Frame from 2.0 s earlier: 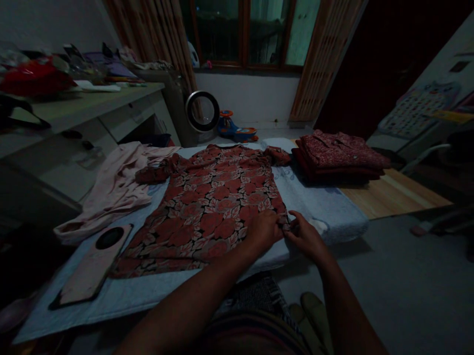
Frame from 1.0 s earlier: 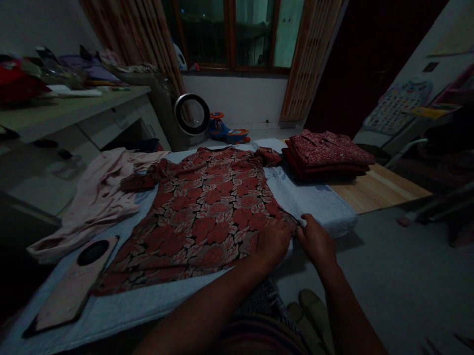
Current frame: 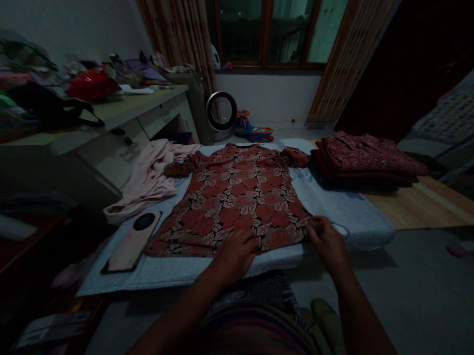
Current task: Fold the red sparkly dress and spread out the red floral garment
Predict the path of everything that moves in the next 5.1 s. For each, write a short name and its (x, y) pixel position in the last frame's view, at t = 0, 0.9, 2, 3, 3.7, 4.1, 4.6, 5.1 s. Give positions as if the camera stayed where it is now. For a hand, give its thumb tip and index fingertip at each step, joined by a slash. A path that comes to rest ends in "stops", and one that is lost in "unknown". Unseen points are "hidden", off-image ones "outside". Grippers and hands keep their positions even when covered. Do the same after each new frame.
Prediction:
left hand: (253, 255)/(260, 248) (201, 244)/(208, 241) (169, 232)/(177, 231) (231, 252)/(237, 246) (235, 251)/(243, 247) (230, 259)/(239, 255) (228, 235)/(231, 224) (227, 233)/(227, 217)
right hand: (310, 228)/(310, 219) (298, 220)/(292, 211) (290, 218)/(291, 208) (256, 250)/(253, 251) (254, 249)/(250, 251) (258, 251)/(256, 256) (283, 231)/(279, 229) (295, 219)/(292, 211)

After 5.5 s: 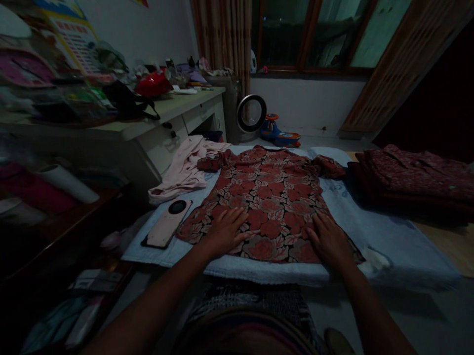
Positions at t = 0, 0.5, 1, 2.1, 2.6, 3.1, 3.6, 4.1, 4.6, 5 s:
left hand: (247, 235)/(249, 216) (218, 213)/(219, 201) (234, 199)/(236, 193) (233, 166)/(227, 163) (229, 164)/(229, 160) (228, 164)/(224, 158) (279, 186)/(279, 180) (274, 179)/(275, 173) (273, 178)/(271, 172) (263, 176)/(264, 170)
right hand: (309, 228)/(312, 216) (311, 229)/(314, 219) (286, 204)/(286, 195) (311, 178)/(315, 178) unknown

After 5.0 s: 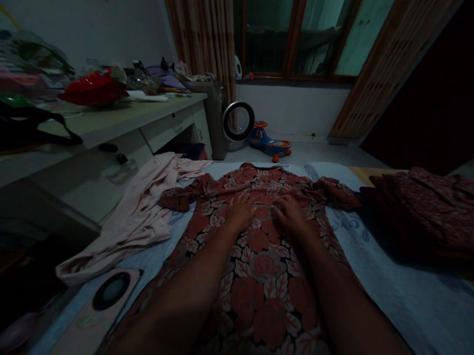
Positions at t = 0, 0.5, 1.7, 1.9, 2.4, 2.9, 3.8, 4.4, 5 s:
left hand: (255, 209)/(256, 199) (243, 200)/(241, 193) (241, 201)/(238, 192) (241, 201)/(238, 191) (239, 191)/(237, 188) (233, 173)/(228, 176) (228, 165)/(227, 164) (236, 164)/(236, 165) (245, 171)/(239, 168)
right hand: (275, 209)/(271, 205) (262, 220)/(260, 203) (251, 209)/(259, 200) (253, 209)/(258, 200) (246, 215)/(246, 204) stops

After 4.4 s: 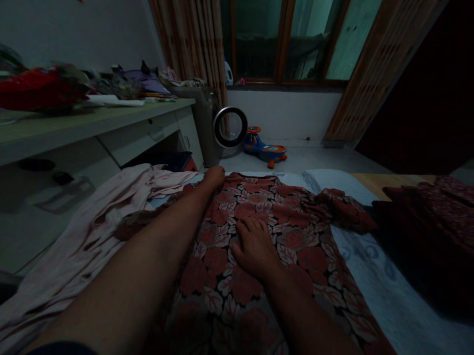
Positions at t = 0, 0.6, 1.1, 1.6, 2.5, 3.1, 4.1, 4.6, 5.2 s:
red floral garment: (246, 258) (245, 259) (244, 258) (245, 258) (244, 259) (247, 263) (252, 269) (247, 266) (244, 267)
left hand: (223, 175)/(224, 175) (235, 182)/(227, 179) (232, 171)/(231, 172) (216, 180)/(213, 180) (192, 200)/(184, 195) (186, 194)/(181, 180) (254, 201)/(260, 194) (265, 220)/(263, 208) (267, 220)/(271, 212)
right hand: (232, 244)/(234, 227) (232, 244)/(234, 227) (233, 244)/(234, 227) (233, 244)/(234, 228) (233, 244)/(235, 228) (233, 244)/(234, 228) (273, 214)/(270, 209) (297, 206)/(297, 206) (293, 195)/(288, 196)

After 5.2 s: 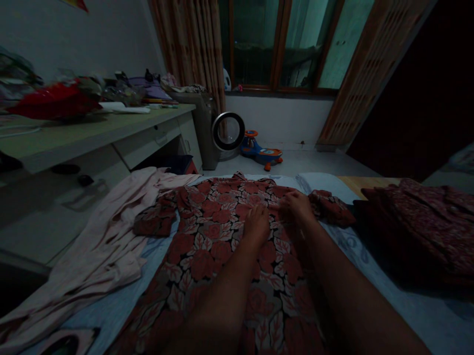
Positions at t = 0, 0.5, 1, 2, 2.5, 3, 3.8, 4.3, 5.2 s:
right hand: (287, 195)/(283, 196) (280, 188)/(280, 189) (277, 187)/(281, 183) (290, 187)/(295, 185) (278, 176)/(279, 177) unknown

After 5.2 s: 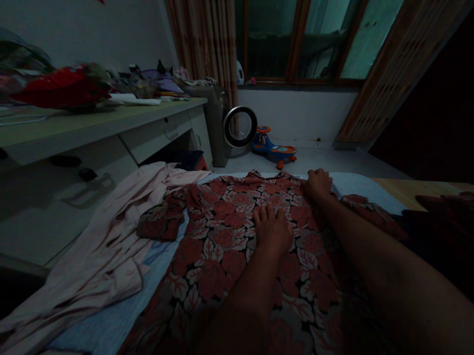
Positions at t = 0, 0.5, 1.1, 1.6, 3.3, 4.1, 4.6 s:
left hand: (289, 225)/(281, 210) (292, 225)/(283, 212) (284, 219)/(277, 204) (271, 213)/(269, 205) (254, 180)/(252, 182) (256, 188)/(256, 183) (236, 180)/(234, 182)
right hand: (302, 179)/(307, 176) (284, 189)/(287, 186) (279, 189)/(277, 186) (273, 198)/(273, 193) (267, 204)/(263, 204) (277, 201)/(275, 197) (275, 202)/(275, 195)

